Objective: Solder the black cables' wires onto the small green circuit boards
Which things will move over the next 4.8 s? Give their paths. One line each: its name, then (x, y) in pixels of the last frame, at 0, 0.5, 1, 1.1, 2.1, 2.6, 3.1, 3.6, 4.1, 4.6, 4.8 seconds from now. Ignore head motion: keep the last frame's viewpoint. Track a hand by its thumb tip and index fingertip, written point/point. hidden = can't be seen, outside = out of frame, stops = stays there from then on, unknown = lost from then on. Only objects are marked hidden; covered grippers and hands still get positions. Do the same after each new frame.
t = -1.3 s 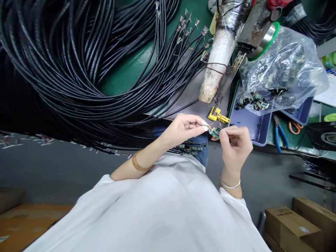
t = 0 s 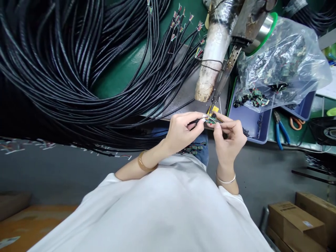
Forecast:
black cable: (194, 122) (193, 120) (192, 120) (192, 120) (191, 122) (192, 128) (196, 145) (196, 135) (194, 131) stops
small green circuit board: (212, 120) (211, 117) (211, 118) (211, 117) (211, 120) (217, 121) (216, 142) (216, 138) (217, 124) stops
thin silver solder wire: (220, 106) (218, 101) (218, 102) (218, 102) (220, 103) (227, 109) (262, 125) (248, 110) (224, 102) (222, 101) (221, 101)
left hand: (203, 121)/(210, 119) (204, 119)/(210, 116) (203, 118)/(210, 117) (203, 118)/(210, 116) (203, 120)/(211, 117) (203, 127)/(203, 128) (201, 147)/(210, 141) (212, 137)/(203, 142) (208, 130)/(204, 129) stops
right hand: (216, 124)/(218, 127) (213, 122)/(213, 122) (212, 123)/(212, 126) (213, 122)/(212, 125) (214, 127)/(213, 130) (220, 123)/(221, 124) (300, 157)/(277, 152) (242, 121)/(244, 122) (216, 127)/(213, 129) (217, 127)/(213, 132) (217, 127)/(213, 132)

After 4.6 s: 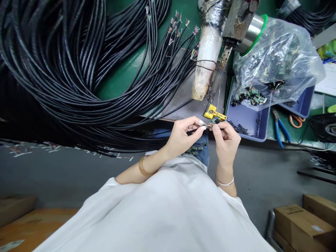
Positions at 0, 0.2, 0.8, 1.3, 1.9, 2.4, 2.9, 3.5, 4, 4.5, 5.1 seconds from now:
black cable: (192, 131) (192, 130) (190, 131) (185, 124) (189, 121) (190, 115) (191, 117) stops
small green circuit board: (215, 122) (215, 121) (213, 130) (207, 125) (209, 120) (211, 113) stops
thin silver solder wire: (219, 100) (218, 100) (220, 103) (221, 126) (220, 99) (218, 97) (218, 97) (216, 99) (214, 99) (213, 100) (217, 97)
left hand: (206, 129)/(203, 129) (206, 129)/(203, 129) (203, 133)/(202, 134) (201, 124)/(198, 128) (201, 120)/(201, 121) (202, 114)/(203, 115) (201, 116)/(202, 116) (201, 117)/(204, 117) (202, 115)/(204, 115) (201, 116)/(204, 117) (200, 117)/(202, 119)
right hand: (214, 125)/(211, 131) (214, 125)/(211, 131) (217, 129)/(216, 124) (228, 135)/(232, 125) (215, 126)/(215, 125) (212, 123)/(212, 123) (211, 122)/(213, 124) (210, 123)/(211, 123) (211, 121)/(211, 122) (209, 119)/(210, 122) (209, 123)/(211, 126)

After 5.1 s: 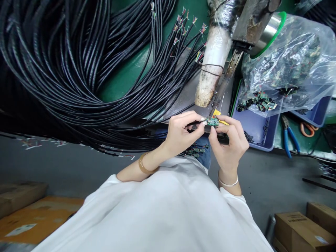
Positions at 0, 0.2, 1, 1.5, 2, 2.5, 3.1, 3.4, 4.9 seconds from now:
black cable: hidden hidden hidden (127, 53) (208, 177) (196, 132) (197, 133) (196, 132) (196, 120)
small green circuit board: hidden hidden hidden hidden (267, 125) (218, 135) (217, 129) (212, 132) (215, 116)
thin silver solder wire: (222, 104) (220, 105) (247, 106) (260, 95) (252, 109) (224, 115) (220, 120) (219, 114) (222, 113)
left hand: (203, 123)/(205, 126) (204, 125)/(204, 127) (189, 123)/(190, 120) (147, 78)/(145, 86) (217, 186)/(224, 186) (209, 138)/(206, 134) (210, 134)/(209, 133) (209, 133)/(208, 132) (210, 121)/(209, 123)
right hand: (212, 129)/(214, 133) (214, 128)/(215, 132) (246, 150)/(246, 144) (265, 106)/(267, 106) (272, 122)/(278, 126) (222, 135)/(226, 140) (219, 139)/(220, 139) (217, 140)/(218, 141) (213, 128)/(212, 130)

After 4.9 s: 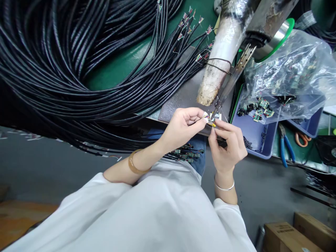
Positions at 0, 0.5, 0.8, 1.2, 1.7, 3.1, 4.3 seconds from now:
black cable: (195, 120) (195, 121) (195, 120) (194, 121) (194, 123) (193, 138) (195, 133)
small green circuit board: (216, 118) (216, 118) (217, 117) (216, 117) (216, 117) (214, 137) (211, 135)
left hand: (211, 122)/(209, 125) (209, 122)/(206, 127) (210, 122)/(208, 126) (207, 123)/(204, 128) (210, 123)/(210, 126) (209, 142)/(207, 142) (209, 136)/(205, 137)
right hand: (213, 131)/(212, 133) (211, 130)/(210, 133) (213, 128)/(212, 129) (212, 130)/(211, 134) (213, 127)/(212, 127) (213, 139)/(210, 138) (212, 142)/(211, 130)

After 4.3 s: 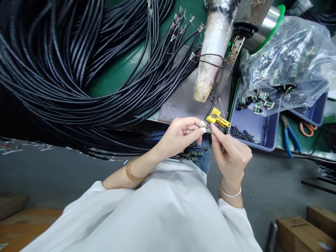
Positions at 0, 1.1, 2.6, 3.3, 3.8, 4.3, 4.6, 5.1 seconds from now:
black cable: (194, 130) (191, 129) (190, 130) (191, 134) (192, 128) (191, 127) (192, 123) (193, 119)
small green circuit board: (211, 130) (211, 130) (213, 130) (212, 138) (211, 134) (210, 126) (211, 120) (213, 117)
thin silver solder wire: (223, 109) (222, 111) (221, 112) (221, 111) (227, 128) (221, 114) (221, 108) (220, 106)
left hand: (208, 131)/(205, 133) (205, 131)/(202, 131) (202, 132)/(199, 132) (205, 139)/(203, 138) (205, 131)/(201, 133) (204, 129)/(200, 133) (205, 123)/(200, 131) (206, 119)/(201, 126)
right hand: (212, 138)/(210, 125) (211, 141)/(207, 133) (212, 140)/(209, 132) (215, 138)/(209, 129) (243, 143)/(253, 135) (211, 131)/(212, 132) (212, 128)/(213, 132) (213, 125)/(215, 130)

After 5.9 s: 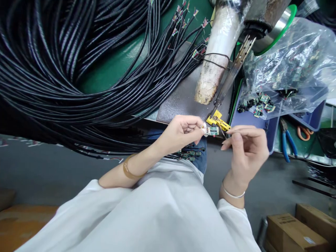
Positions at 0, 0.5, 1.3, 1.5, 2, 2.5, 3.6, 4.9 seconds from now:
black cable: (193, 129) (195, 122) (193, 120) (193, 120) (193, 121) (194, 120) (187, 134) (191, 132)
small green circuit board: (213, 130) (214, 120) (216, 116) (215, 118) (215, 119) (215, 118) (206, 134) (212, 128)
thin silver solder wire: (223, 130) (222, 109) (222, 109) (222, 109) (221, 110) (222, 109) (229, 119) (221, 114)
left hand: (209, 133)/(204, 138) (208, 122)/(202, 134) (209, 119)/(203, 130) (209, 119)/(203, 130) (208, 121)/(205, 132) (209, 121)/(206, 129) (202, 135)/(197, 137) (204, 134)/(203, 136)
right hand: (229, 134)/(229, 136) (214, 129)/(215, 131) (215, 127)/(215, 130) (215, 129)/(216, 132) (214, 128)/(214, 128) (216, 126)/(214, 128) (207, 144)/(202, 135) (214, 136)/(215, 135)

